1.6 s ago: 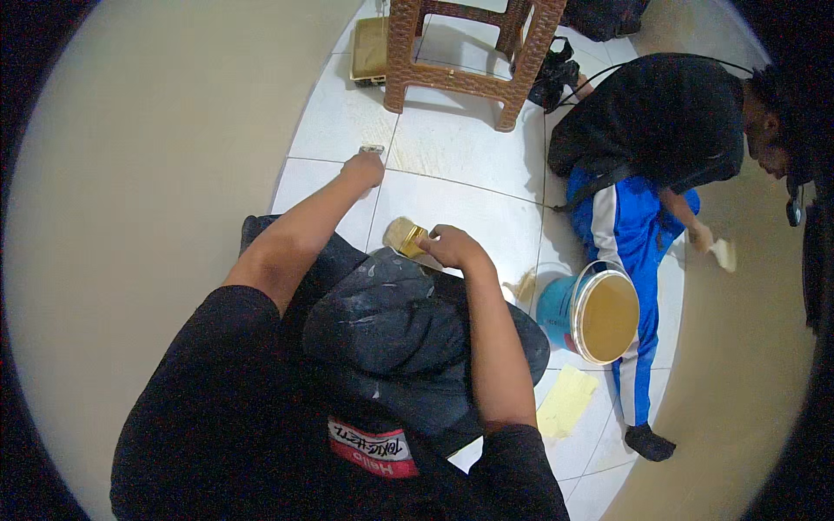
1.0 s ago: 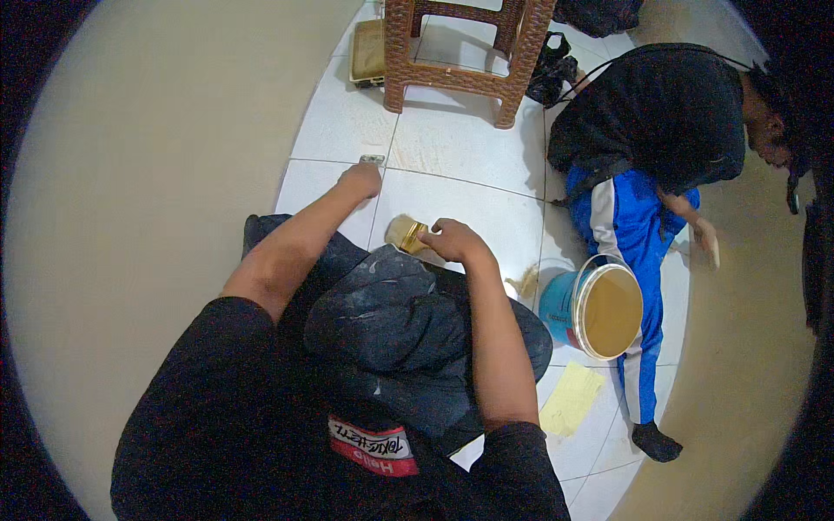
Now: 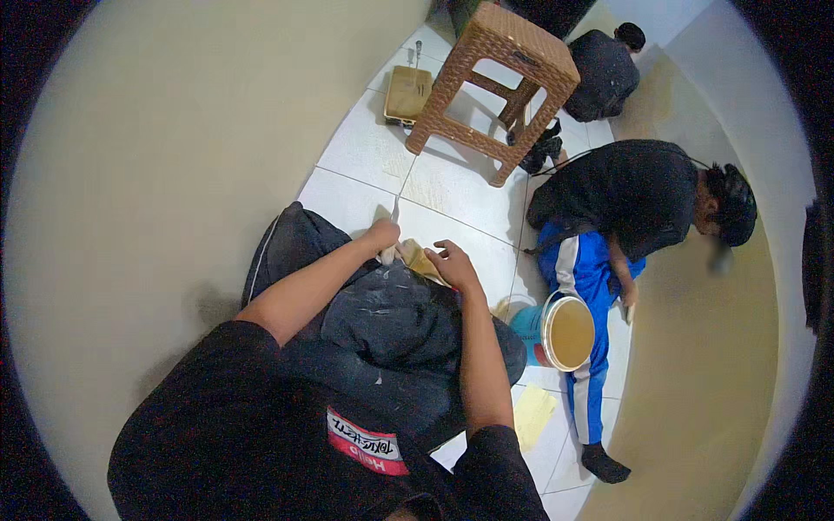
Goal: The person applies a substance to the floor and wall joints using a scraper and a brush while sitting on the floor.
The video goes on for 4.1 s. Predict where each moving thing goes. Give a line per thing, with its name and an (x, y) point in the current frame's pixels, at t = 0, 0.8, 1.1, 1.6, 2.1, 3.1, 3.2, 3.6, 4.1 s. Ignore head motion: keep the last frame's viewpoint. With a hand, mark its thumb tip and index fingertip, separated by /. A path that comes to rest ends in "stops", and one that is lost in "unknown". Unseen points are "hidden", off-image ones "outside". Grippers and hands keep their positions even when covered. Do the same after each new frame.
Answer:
metal scraper with pale handle: (392, 224) (415, 223) (400, 213) (379, 199) (378, 193) (381, 195) (376, 189) (383, 192) (369, 178)
left hand: (397, 239)/(395, 226) (429, 225)/(429, 233) (444, 207)/(420, 180) (438, 189)/(440, 185) (433, 173)/(437, 176) (434, 167)/(439, 169) (430, 165)/(434, 167) (432, 166)/(437, 168) (423, 155)/(426, 155)
right hand: (426, 253)/(440, 247) (414, 238)/(424, 230) (409, 237)/(416, 236) (385, 209)/(394, 217) (385, 204)/(390, 211) (391, 215)/(395, 216) (385, 208)/(387, 208) (391, 210)/(392, 213) (378, 192)/(378, 197)

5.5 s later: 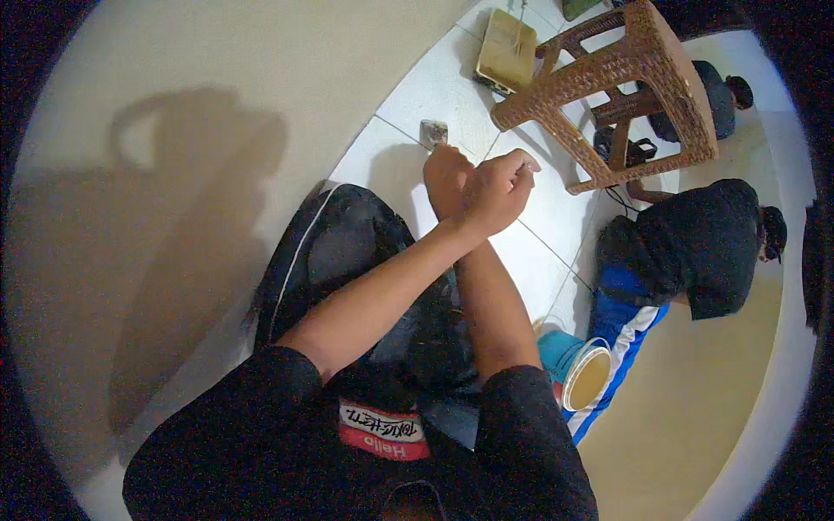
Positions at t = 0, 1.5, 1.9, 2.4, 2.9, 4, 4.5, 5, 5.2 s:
metal scraper with pale handle: (435, 138) (431, 126) (436, 132) (436, 120) hidden (399, 129) stops
left hand: (531, 167)/(534, 169) (523, 160)/(525, 158) (518, 156)/(522, 155) (524, 149)/(526, 147) (457, 183)/(447, 179) (390, 141)/(393, 134) (382, 138)/(393, 124) (388, 137)/(388, 131) (388, 136)/(388, 131)
right hand: (443, 163)/(446, 166) (441, 150)/(439, 153) (450, 148)/(450, 157) (454, 138)/(449, 146) (434, 204)/(446, 205) (536, 372)/(551, 366) (531, 365)/(540, 359) stops

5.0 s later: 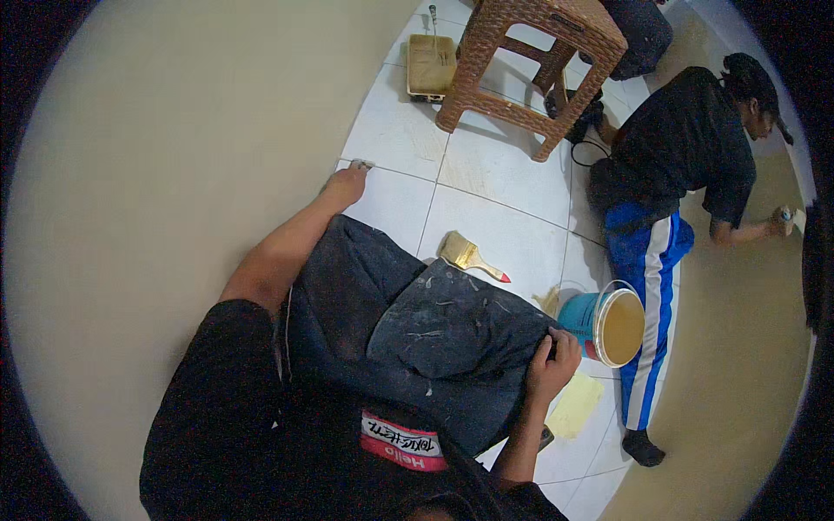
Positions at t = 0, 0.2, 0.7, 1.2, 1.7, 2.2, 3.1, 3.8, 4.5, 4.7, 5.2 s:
metal scraper with pale handle: (360, 167) (361, 165) (362, 164) (365, 158) (367, 154) (367, 150) (371, 152) (371, 145) (357, 137) (362, 136) (383, 148)
left hand: (358, 177)/(358, 172) (358, 176)/(358, 173) (359, 177)/(362, 168) (363, 170)/(365, 161) (363, 167)/(367, 160) (362, 163)/(365, 157) (364, 167)/(368, 159) (367, 157)/(370, 150) (356, 149)/(356, 137) (364, 148)/(359, 139) (383, 162)/(378, 162)

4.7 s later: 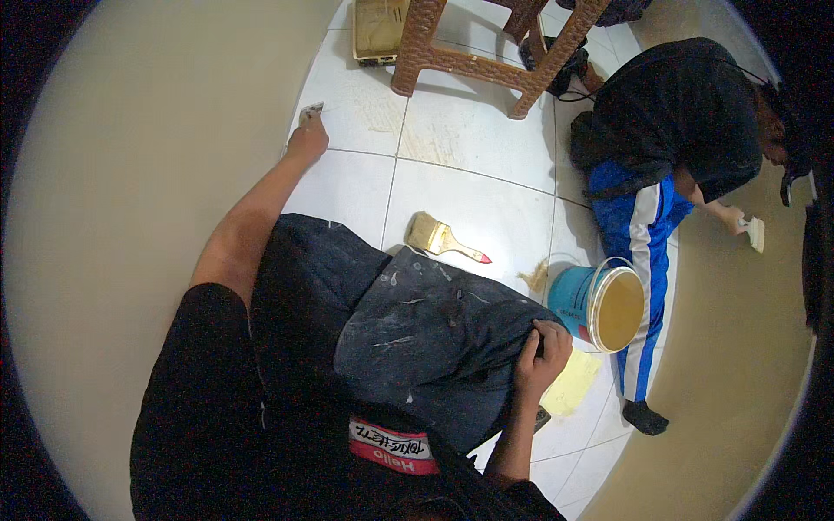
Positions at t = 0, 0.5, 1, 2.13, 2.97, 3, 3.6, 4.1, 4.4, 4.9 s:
metal scraper with pale handle: (311, 113) (337, 123) (324, 105) (319, 130) (325, 131) (325, 130) (324, 130) (304, 136) (309, 114) (331, 114)
left hand: (315, 127)/(310, 117) (338, 138)/(333, 138) (316, 121)/(322, 114) (316, 146)/(319, 132) (317, 145)/(321, 136) (318, 145)/(324, 136) (310, 145)/(322, 128) (309, 131)/(307, 133) (304, 129)/(302, 127) (336, 122)/(336, 128)

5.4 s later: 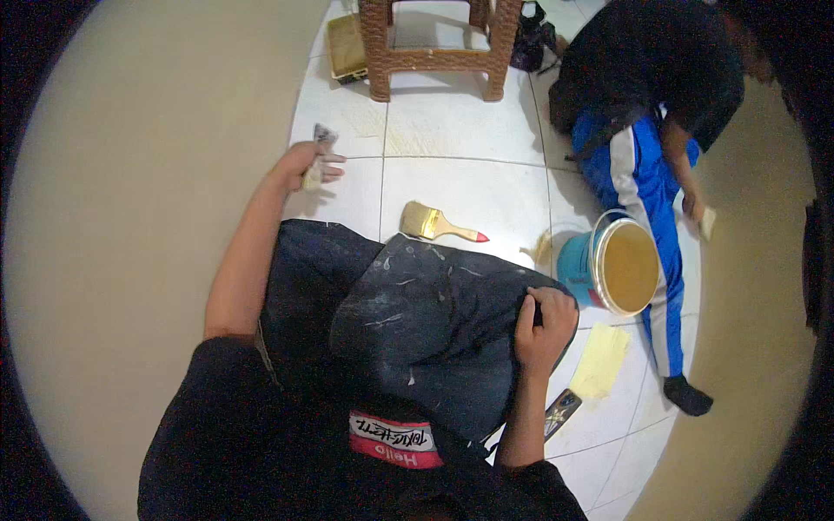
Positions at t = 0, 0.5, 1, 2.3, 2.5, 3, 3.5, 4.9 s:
metal scraper with pale handle: (319, 154) (421, 170) hidden (402, 123) (392, 133) (387, 153) (383, 150) (393, 141)
left hand: (324, 146)/(337, 151) (431, 170)/(437, 172) (408, 136)/(353, 127) (424, 139)/(424, 117) (425, 137)/(423, 115) (417, 129)/(420, 111) (408, 126)/(410, 108) (422, 129)/(426, 116)
right hand: (531, 299)/(534, 293) (439, 239)/(459, 207) (419, 155)/(421, 150) (414, 142)/(420, 141) (403, 152)/(409, 151) (407, 164)/(415, 169) (404, 165)/(410, 168) (422, 158)/(425, 158)

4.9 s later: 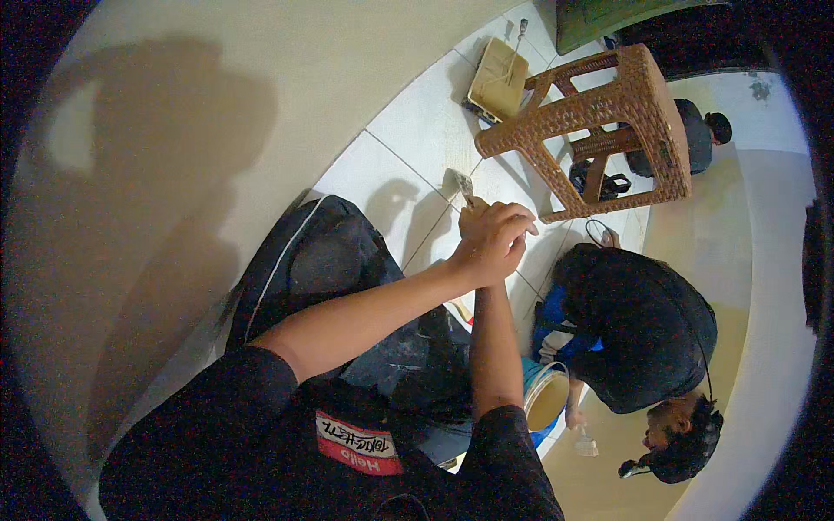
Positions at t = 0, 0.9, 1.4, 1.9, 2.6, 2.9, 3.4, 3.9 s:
metal scraper with pale handle: (464, 189) (438, 206) (457, 205) (446, 204) (484, 245) (477, 250) (462, 250) (470, 240)
left hand: (521, 233)/(533, 230) (513, 229)/(523, 226) (514, 237)/(524, 234) (515, 236)/(524, 234) (477, 262)/(472, 253) (446, 275)/(446, 260) (429, 264)/(431, 251) (429, 267)/(427, 255)
right hand: (473, 221)/(474, 221) (432, 227)/(431, 227) (457, 229)/(460, 226) (445, 221)/(451, 213) (481, 261)/(490, 256) (477, 265)/(480, 264) (457, 262)/(457, 262) (468, 255)/(468, 252)

